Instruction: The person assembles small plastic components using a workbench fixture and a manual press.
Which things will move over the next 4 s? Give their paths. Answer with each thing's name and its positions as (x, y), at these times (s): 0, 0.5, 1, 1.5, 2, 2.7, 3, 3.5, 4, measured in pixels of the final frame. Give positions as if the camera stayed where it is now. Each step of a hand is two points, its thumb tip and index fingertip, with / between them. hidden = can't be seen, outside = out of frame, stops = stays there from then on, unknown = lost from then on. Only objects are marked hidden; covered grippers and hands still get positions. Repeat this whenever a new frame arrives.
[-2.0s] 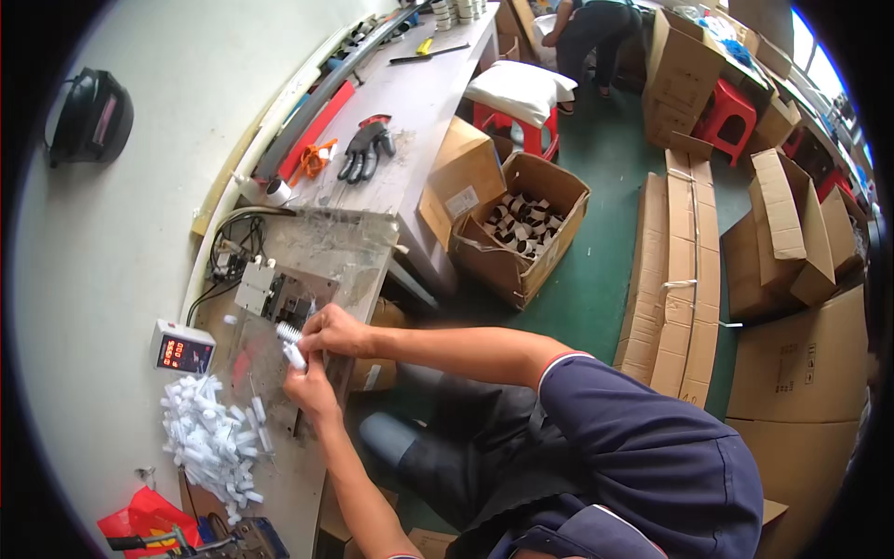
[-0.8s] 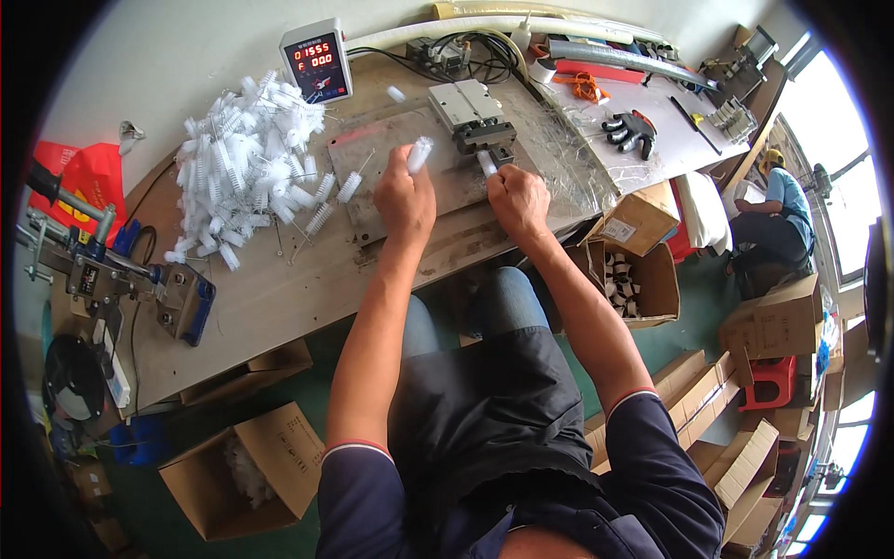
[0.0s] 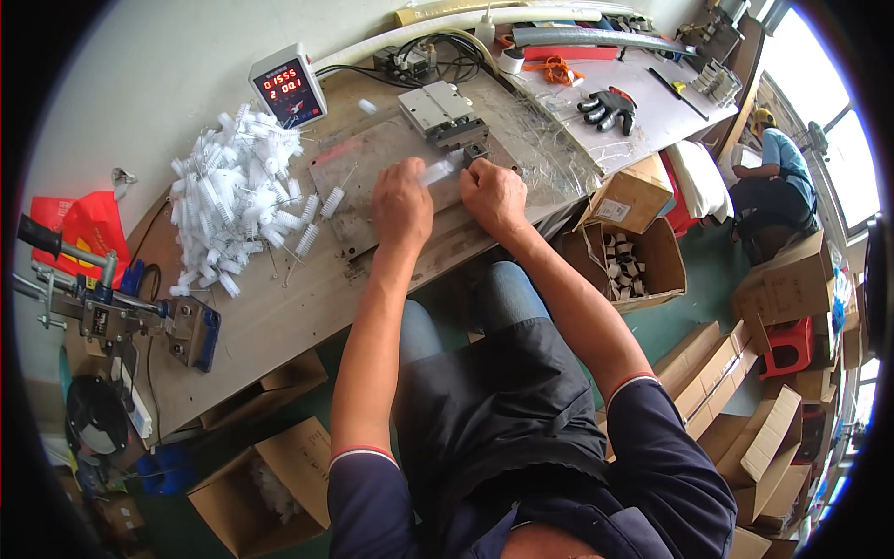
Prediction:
white bristle brush with wire stem: (436, 172) (444, 179) (398, 189) (394, 174) (400, 181) (385, 262) (271, 453) (279, 495) hidden
white bristle brush with wire stem: (455, 157) (454, 157) (449, 179) (450, 178) (452, 179) (406, 214) (256, 422) (267, 480) hidden
left hand: (421, 171)/(420, 165) (422, 174)/(421, 170) (407, 193)/(407, 207) (405, 186)/(407, 207) (414, 190)/(411, 210) (385, 262)/(391, 261) (282, 443)/(286, 441) (290, 487)/(279, 487) (313, 379)/(312, 374)
right hand: (464, 173)/(474, 182) (461, 174)/(472, 179) (475, 167)/(466, 163) (459, 184)/(448, 170) (460, 178)/(457, 191) (463, 169)/(461, 176) (465, 172)/(464, 174) (469, 190)/(473, 189) (503, 182)/(508, 182)

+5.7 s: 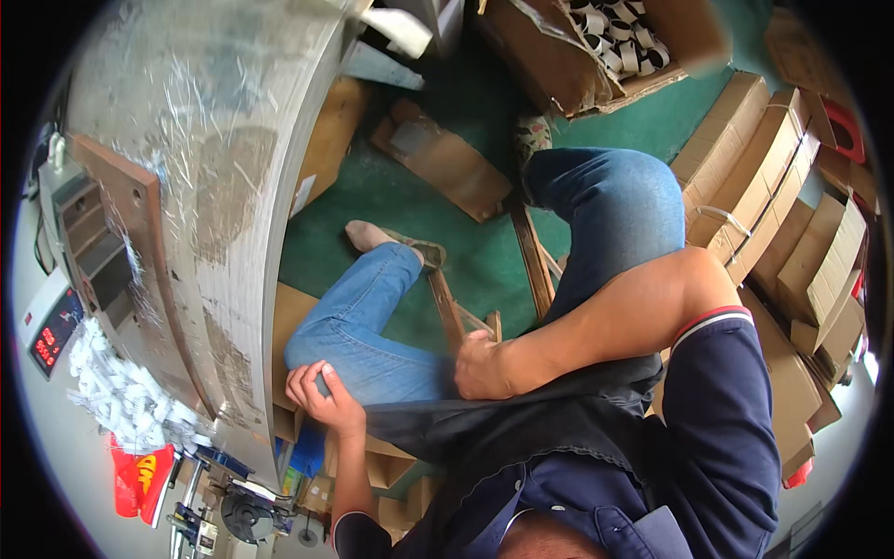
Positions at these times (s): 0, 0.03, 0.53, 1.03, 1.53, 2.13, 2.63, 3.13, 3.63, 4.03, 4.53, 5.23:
white bristle brush with wire stem: (148, 397) (148, 397) (148, 397) (148, 397) (148, 397) (148, 397) (148, 397) (132, 339) (170, 392) (162, 371) (178, 345) (133, 234)
left hand: (326, 368)/(322, 365) (327, 368)/(322, 366) (336, 385)/(332, 381) (334, 384)/(328, 381) (327, 364)/(322, 362) (326, 360)/(322, 358) (189, 424)/(180, 429) (141, 326)/(134, 323) (177, 386)/(167, 392) (162, 387)/(143, 365) (156, 338)/(150, 321) (129, 326)/(121, 316)
right hand: (487, 383)/(481, 371) (488, 388)/(483, 375) (509, 401)/(503, 384) (491, 364)/(486, 355) (462, 313)/(461, 308) (494, 348)/(492, 344) (452, 329)/(457, 327) (375, 353)/(375, 347) (187, 383)/(184, 373) (210, 363)/(220, 343) (203, 352)/(212, 329) (165, 228)/(182, 212)

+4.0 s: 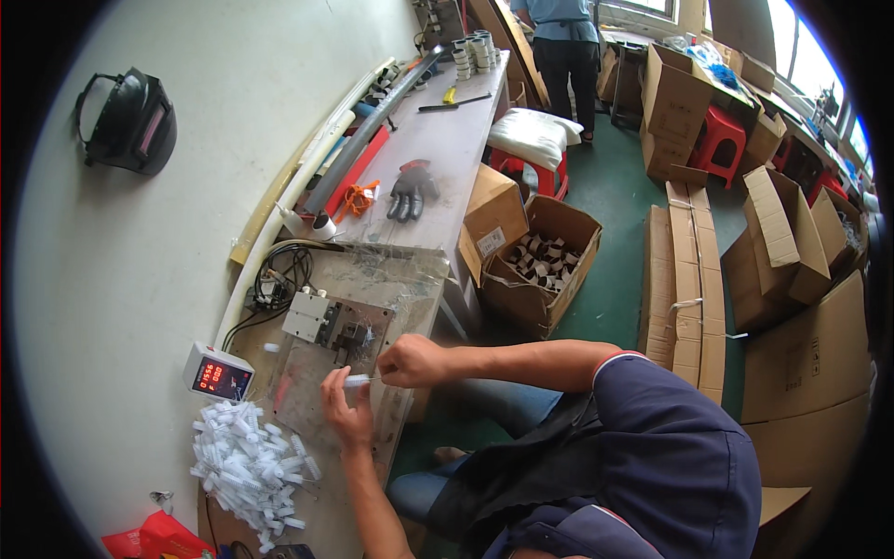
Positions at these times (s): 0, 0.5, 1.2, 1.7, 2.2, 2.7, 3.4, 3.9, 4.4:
white bristle brush with wire stem: (356, 380) (362, 383) (354, 341) (354, 340) (349, 340) (350, 336) (359, 349) (366, 363) (254, 358)
left hand: (357, 380)/(350, 371) (352, 377)/(351, 372) (325, 381)/(320, 377) (327, 381)/(321, 377) (328, 380)/(322, 379) (343, 365)/(336, 364) (348, 382)/(345, 373) (363, 374)/(356, 361) (266, 362)/(259, 362)
right hand: (387, 378)/(393, 374) (378, 385)/(384, 380) (372, 343)/(379, 341) (371, 344)/(378, 342) (359, 343)/(373, 341) (358, 339)/(372, 339) (359, 332)/(362, 338) (364, 351)/(365, 352) (361, 349)/(367, 354)

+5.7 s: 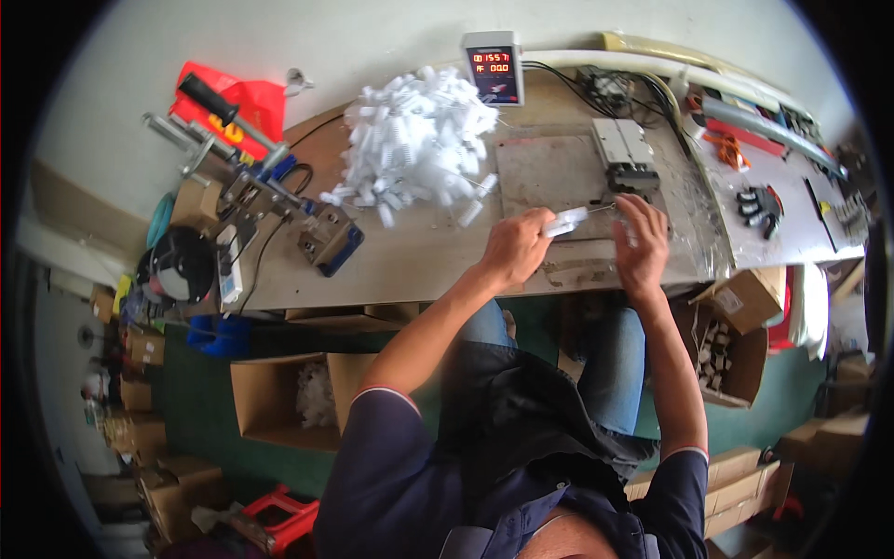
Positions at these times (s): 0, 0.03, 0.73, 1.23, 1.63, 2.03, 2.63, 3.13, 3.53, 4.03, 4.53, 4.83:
white bristle brush with wire stem: (557, 228) (559, 231) (555, 150) (553, 155) (555, 153) (553, 154) (605, 211) (592, 205) (576, 239) (404, 277) (298, 247) (297, 245)
white bristle brush with wire stem: (573, 215) (574, 220) (625, 215) (626, 206) (626, 203) (622, 201) (631, 203) (617, 198) (604, 224) (414, 254) (314, 238) (311, 239)
manual press lever with black grip: (207, 96) (207, 96) (207, 96) (207, 96) (207, 96) (207, 96) (207, 96) (207, 96) (207, 96) (207, 96) (218, 118) (226, 132)
left hand: (552, 225)/(549, 225) (555, 229)/(551, 230) (563, 154)/(566, 161) (559, 160)/(563, 163) (558, 160)/(561, 160) (556, 163)/(558, 160) (587, 205)/(592, 197) (577, 200)/(581, 195) (562, 231)/(570, 223) (406, 278)/(406, 273) (305, 250)/(312, 247) (306, 247)/(313, 259)
right hand: (619, 223)/(620, 203) (613, 225)/(612, 206) (630, 234)/(635, 241) (629, 224)/(633, 230) (629, 220)/(633, 227) (629, 215)/(633, 225) (628, 212)/(632, 223) (631, 210)/(634, 216) (618, 217)/(609, 218) (458, 251)/(460, 244) (310, 155)/(320, 141) (222, 98)/(247, 68)

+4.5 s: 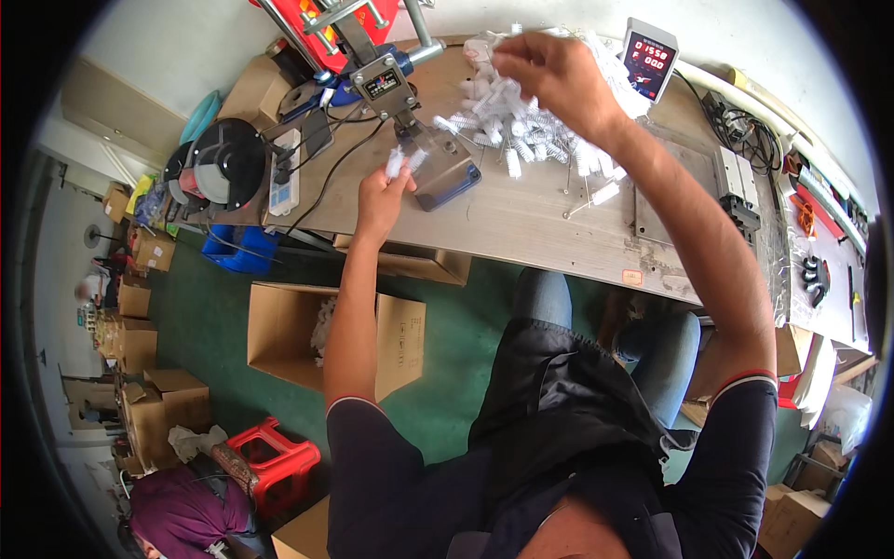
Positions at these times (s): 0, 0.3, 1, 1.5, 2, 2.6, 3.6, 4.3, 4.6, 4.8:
white bristle brush with wire stem: (394, 164) (392, 161) (397, 160) (399, 159) (393, 160) (390, 155) (416, 174) (413, 179) (418, 182) (403, 171)
manual press lever with black grip: outside outside (449, 38) (481, 94) (487, 134) (482, 133) (484, 124) (482, 129) (485, 133) (479, 135)
left hand: (403, 170)/(408, 168) (404, 166)/(406, 182) (406, 165)/(402, 187) (406, 169)/(409, 170) (404, 168)/(408, 163) (400, 161)/(397, 181) (394, 176)/(410, 155) stops
right hand: (497, 63)/(500, 54) outside (454, 4)/(440, 42) (494, 139)/(474, 112) (494, 178)/(473, 153) (484, 178)/(469, 152) (494, 160)/(507, 139) (489, 163)/(504, 148) stops

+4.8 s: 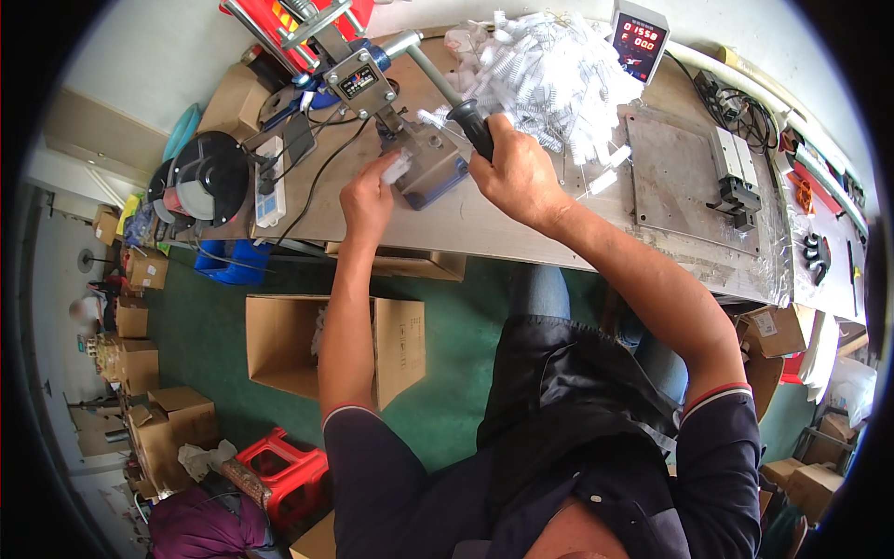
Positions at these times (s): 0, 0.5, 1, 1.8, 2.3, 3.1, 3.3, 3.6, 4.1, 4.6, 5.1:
white bristle brush with wire stem: (395, 170) (386, 161) (392, 156) (386, 158) (386, 151) (316, 317) hidden hidden hidden hidden hidden
white bristle brush with wire stem: (405, 154) (402, 155) (405, 155) (402, 156) (362, 233) (329, 311) hidden hidden hidden hidden hidden
white bristle brush with wire stem: hidden hidden hidden hidden hidden hidden hidden hidden hidden (524, 146) (600, 160)
manual press lever with black grip: (474, 129) (478, 125) (481, 126) (476, 132) (472, 134) (480, 68) outside outside outside outside hidden
left hand: (384, 176)/(396, 152) (389, 169)/(397, 167) (395, 165)/(398, 176) (393, 167)/(398, 173) (386, 167)/(389, 174) (326, 320)/(329, 320) (337, 338)/(327, 335) (378, 327)/(376, 321) (572, 196)/(579, 180) (538, 152)/(526, 141) (604, 187)/(606, 174)
right hand: (484, 154)/(496, 143) (484, 156)/(497, 145) (485, 155)/(499, 144) (479, 159)/(493, 144) (470, 155)/(482, 138) (473, 77)/(494, 106) (488, 78)/(499, 96) (559, 239)/(558, 237) (634, 315)/(631, 311) (642, 332)/(638, 329) (666, 272)/(661, 268)

